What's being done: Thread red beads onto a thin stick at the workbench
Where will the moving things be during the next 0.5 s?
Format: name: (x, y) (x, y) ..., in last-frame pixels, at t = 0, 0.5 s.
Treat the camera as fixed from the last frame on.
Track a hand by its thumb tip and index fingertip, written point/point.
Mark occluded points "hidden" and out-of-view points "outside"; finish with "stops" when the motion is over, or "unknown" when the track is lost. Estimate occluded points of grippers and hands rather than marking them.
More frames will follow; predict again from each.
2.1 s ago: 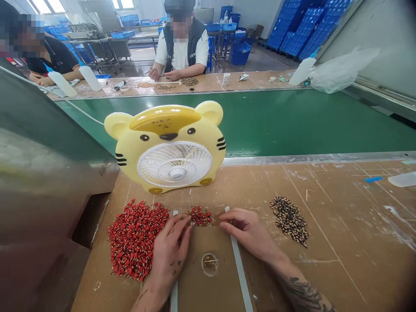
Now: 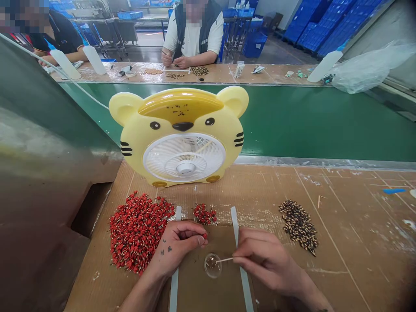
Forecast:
thin wooden stick: (225, 260) (222, 242)
left hand: (206, 240)/(204, 234) (211, 245)/(212, 243)
right hand: (235, 257)/(236, 264) (233, 241)/(234, 248)

